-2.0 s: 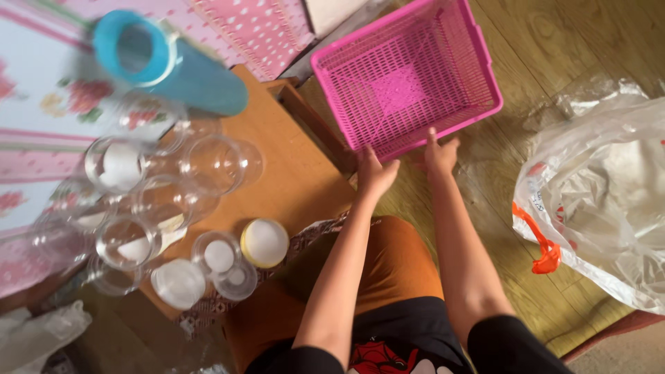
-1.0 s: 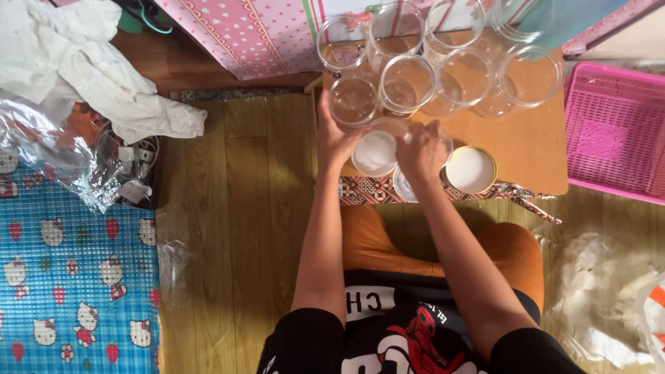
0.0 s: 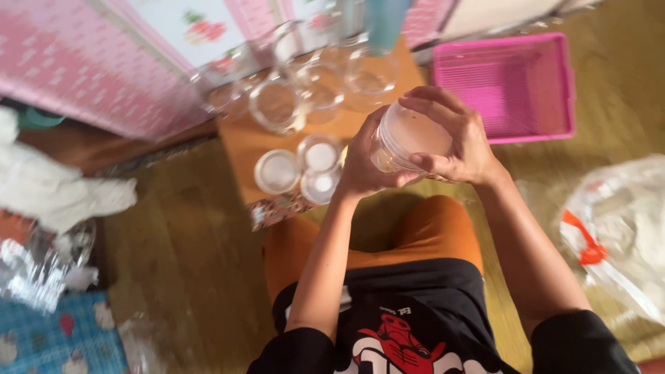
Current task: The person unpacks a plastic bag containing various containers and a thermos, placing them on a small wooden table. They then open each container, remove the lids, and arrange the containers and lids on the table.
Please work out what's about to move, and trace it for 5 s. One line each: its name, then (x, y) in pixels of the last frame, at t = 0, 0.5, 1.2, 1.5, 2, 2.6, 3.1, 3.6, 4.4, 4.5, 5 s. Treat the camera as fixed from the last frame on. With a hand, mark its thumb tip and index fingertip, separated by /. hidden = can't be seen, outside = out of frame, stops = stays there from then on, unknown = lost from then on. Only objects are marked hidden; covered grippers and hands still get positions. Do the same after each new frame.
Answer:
short clear plastic jar: (400, 143) (466, 142) (466, 135) (463, 168) (441, 146) (431, 206) (458, 163) (450, 196) (422, 254) (436, 243) (453, 215)
plain frosted lid: (418, 131) (485, 133) (490, 123) (485, 150) (454, 138) (442, 213) (467, 157) (461, 196) (441, 258) (461, 232) (472, 209)
left hand: (413, 175)/(397, 109) (473, 175)/(469, 114) (483, 167)/(468, 108) (479, 178)/(478, 129) (461, 157)/(441, 109) (414, 212)/(468, 178) (466, 192)/(453, 138) (445, 221)/(463, 174) (421, 240)/(473, 232) (429, 236)/(476, 218) (453, 225)/(465, 184)
right hand: (410, 161)/(404, 100) (472, 165)/(470, 107) (470, 149)/(477, 94) (477, 180)/(466, 125) (433, 149)/(451, 100) (429, 243)/(416, 208) (458, 167)/(466, 131) (451, 212)/(447, 172) (434, 285)/(415, 258) (457, 270)/(444, 217) (468, 229)/(466, 177)

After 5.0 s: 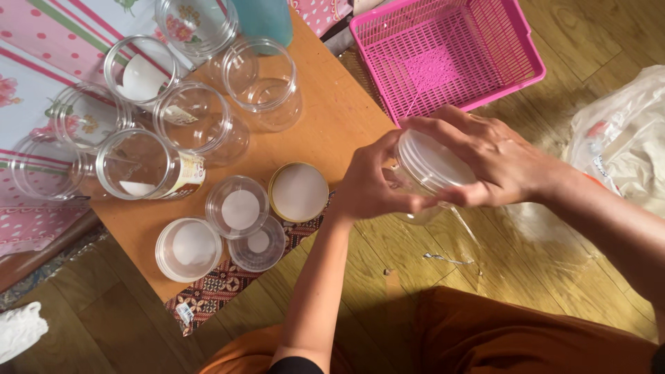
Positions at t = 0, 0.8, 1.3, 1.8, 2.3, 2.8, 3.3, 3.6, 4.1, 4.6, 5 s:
short clear plastic jar: (421, 185) (390, 134) (397, 170) (179, 259) (161, 255) (302, 156) (340, 150) (346, 151) (349, 148) (354, 142) (343, 141)
plain frosted lid: (436, 162) (436, 123) (410, 164) (321, 139) (322, 129) stops
clear lid with Idul Fitri sticker: (238, 207) (238, 207) (238, 207) (231, 211) (223, 216) (287, 137) (347, 135) (353, 138) (379, 135) (350, 140) (370, 125)
left hand: (425, 200)/(419, 137) (414, 181)/(366, 92) (383, 145)/(411, 132) (111, 307)/(163, 219) (96, 314)/(133, 228) (267, 179)/(291, 134) (318, 161)/(324, 118) (320, 157)/(336, 119) (347, 181)/(328, 119) (316, 154)/(335, 111) (357, 157)/(314, 117)
right hand: (446, 196)/(412, 125) (443, 165)/(425, 71) (417, 207)/(377, 144) (319, 168)/(298, 120) (243, 236)/(215, 184) (322, 176)/(319, 116) (361, 178)/(316, 103) (373, 177)/(323, 109) (373, 110)/(414, 99) (375, 187)/(324, 125) (360, 110)/(384, 94)

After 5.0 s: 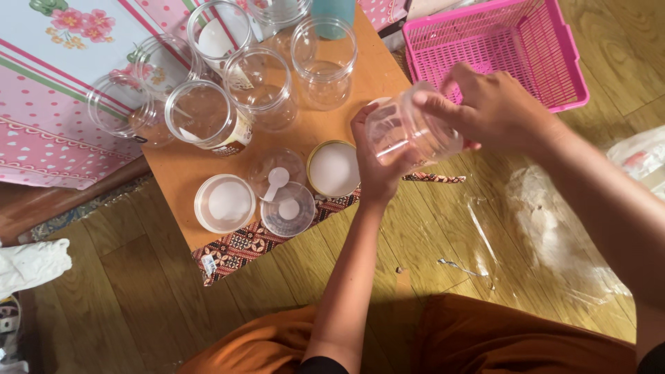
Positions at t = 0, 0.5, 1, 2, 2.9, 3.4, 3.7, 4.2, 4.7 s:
short clear plastic jar: (403, 131) (412, 136) (424, 146) (410, 137) (486, 40) (449, 49) (439, 56) outside (183, 167)
clear lid with Idul Fitri sticker: (434, 119) (437, 113) (448, 125) (426, 121) (514, 20) (458, 37) (445, 46) outside (161, 159)
left hand: (418, 147)/(376, 103) (381, 125)/(410, 108) (392, 121)/(426, 121) (377, 131)/(405, 108) (458, 45)/(456, 18) (440, 35)/(433, 54) (438, 45)/(437, 56) outside (144, 177)/(123, 154)
right hand: (428, 103)/(447, 94) (440, 161)/(414, 74) (454, 178)/(415, 91) (441, 180)/(396, 95) (479, 61)/outside (435, 61)/(483, 18) (434, 79)/(462, 34) (463, 26)/outside (189, 203)/(178, 136)

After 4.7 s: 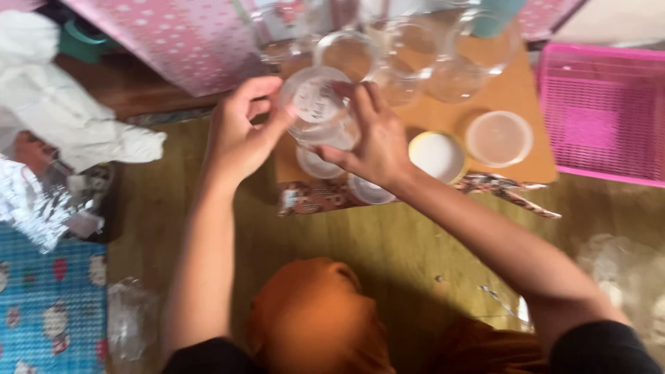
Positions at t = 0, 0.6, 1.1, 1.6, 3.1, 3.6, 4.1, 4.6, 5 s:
short clear plastic jar: (322, 114) (283, 98) (286, 111) stops
clear lid with Idul Fitri sticker: (317, 101) (279, 90) (283, 106) stops
clear jar with dark logo: (283, 36) (283, 36) (280, 43) (220, 59) (409, 114) (395, 131) (399, 110) stops
translucent screw lid: (320, 161) (320, 161) (320, 161) (320, 161) (423, 95) (415, 124) (412, 94) (407, 84) (413, 86)
left hand: (293, 111)/(282, 83) (265, 106)/(259, 92) (273, 65)/(249, 28) (254, 64)/(184, 23) (413, 153)/(391, 64) (393, 166)/(396, 85) (405, 147)/(384, 59) (406, 144)/(377, 54) (411, 155)/(386, 62)
right hand: (317, 149)/(338, 85) (283, 127)/(297, 78) (285, 74)/(273, 55) (241, 57)/(237, 52) (438, 136)/(412, 53) (424, 162)/(380, 92) (401, 138)/(397, 54) (415, 148)/(380, 61) (400, 136)/(402, 37)

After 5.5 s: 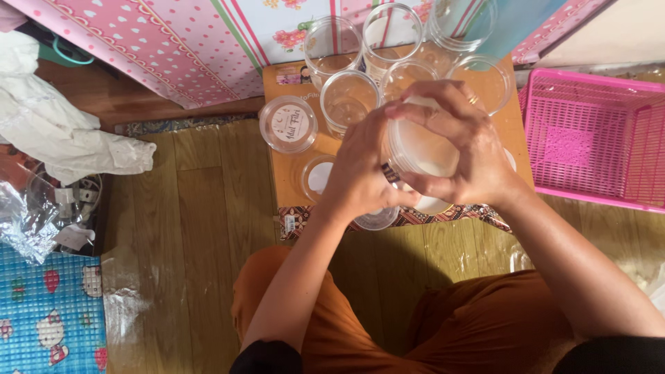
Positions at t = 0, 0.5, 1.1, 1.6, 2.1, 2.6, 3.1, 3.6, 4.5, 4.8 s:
clear jar with dark logo: (414, 154) (265, 55) (292, 73) hidden hidden hidden (284, 75) stops
translucent screw lid: (427, 140) (260, 37) (290, 64) hidden hidden hidden (282, 68) stops
clear jar with peanut butter label: (350, 102) (350, 102) (352, 100) (383, 137) (383, 145) (382, 136) (406, 159) (408, 179) (422, 167) (417, 165)
plastic lid with red stamp: (376, 216) (376, 216) (376, 216) (376, 216) (372, 209) (442, 137) (417, 147) (418, 146) (426, 151) (421, 150)
left hand: (419, 187)/(400, 98) (297, 74)/(232, 36) (311, 95)/(266, 58) (399, 172)/(359, 100) (398, 176)/(357, 110) (402, 177)/(367, 106) (418, 195)/(398, 118) (411, 154)/(401, 139) (407, 138)/(409, 132) (401, 138)/(402, 133)
right hand: (405, 174)/(396, 106) (346, 133)/(360, 50) (346, 128)/(355, 54) (387, 169)/(411, 109) (381, 229)/(384, 227) (468, 132)/(470, 127) (442, 134)/(445, 129) (448, 131)/(443, 135) (449, 124)/(424, 129) (441, 124)/(417, 126)

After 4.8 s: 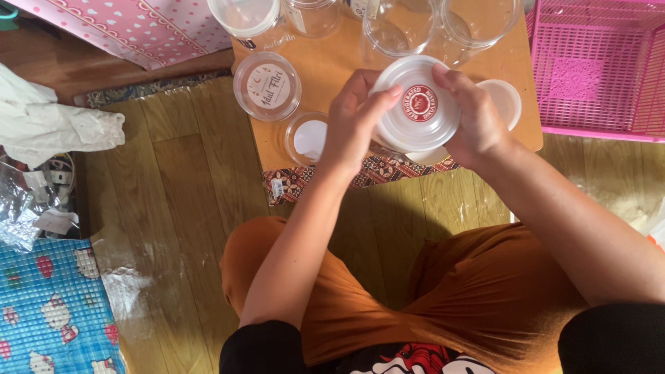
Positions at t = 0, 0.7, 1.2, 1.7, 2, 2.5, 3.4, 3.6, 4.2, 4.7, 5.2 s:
clear jar with peanut butter label: (414, 123) (369, 118) (374, 126) (333, 78) (330, 72) (313, 69) (332, 59) stops
plastic lid with red stamp: (417, 103) (370, 110) (374, 123) (332, 70) (329, 61) (310, 49) (334, 44) stops
clear jar with white label: hidden hidden hidden hidden hidden hidden outside outside (375, 104) (380, 115) (385, 114)
clear lid with keyhole-shaped sticker: (358, 124) (358, 124) (358, 124) (358, 124) (358, 124) (358, 124) (358, 124) (358, 124) (358, 124) (358, 124) (454, 94)
left hand: (392, 90)/(394, 84) (337, 81)/(336, 89) (353, 82)/(369, 72) (281, 55)/(300, 43) (292, 40)/(306, 45) (286, 44)/(280, 27) (259, 94)/(226, 67) (254, 91)/(220, 58) (387, 173)/(337, 59) (385, 166)/(357, 76) (398, 166)/(362, 59)
right hand: (441, 69)/(411, 73) (388, 74)/(369, 79) (394, 67)/(367, 81) (376, 68)/(360, 41) (371, 54)/(356, 47) (354, 93)/(351, 36) outside outside (436, 91)/(427, 112) (394, 112)/(404, 107) (419, 88)/(436, 66)

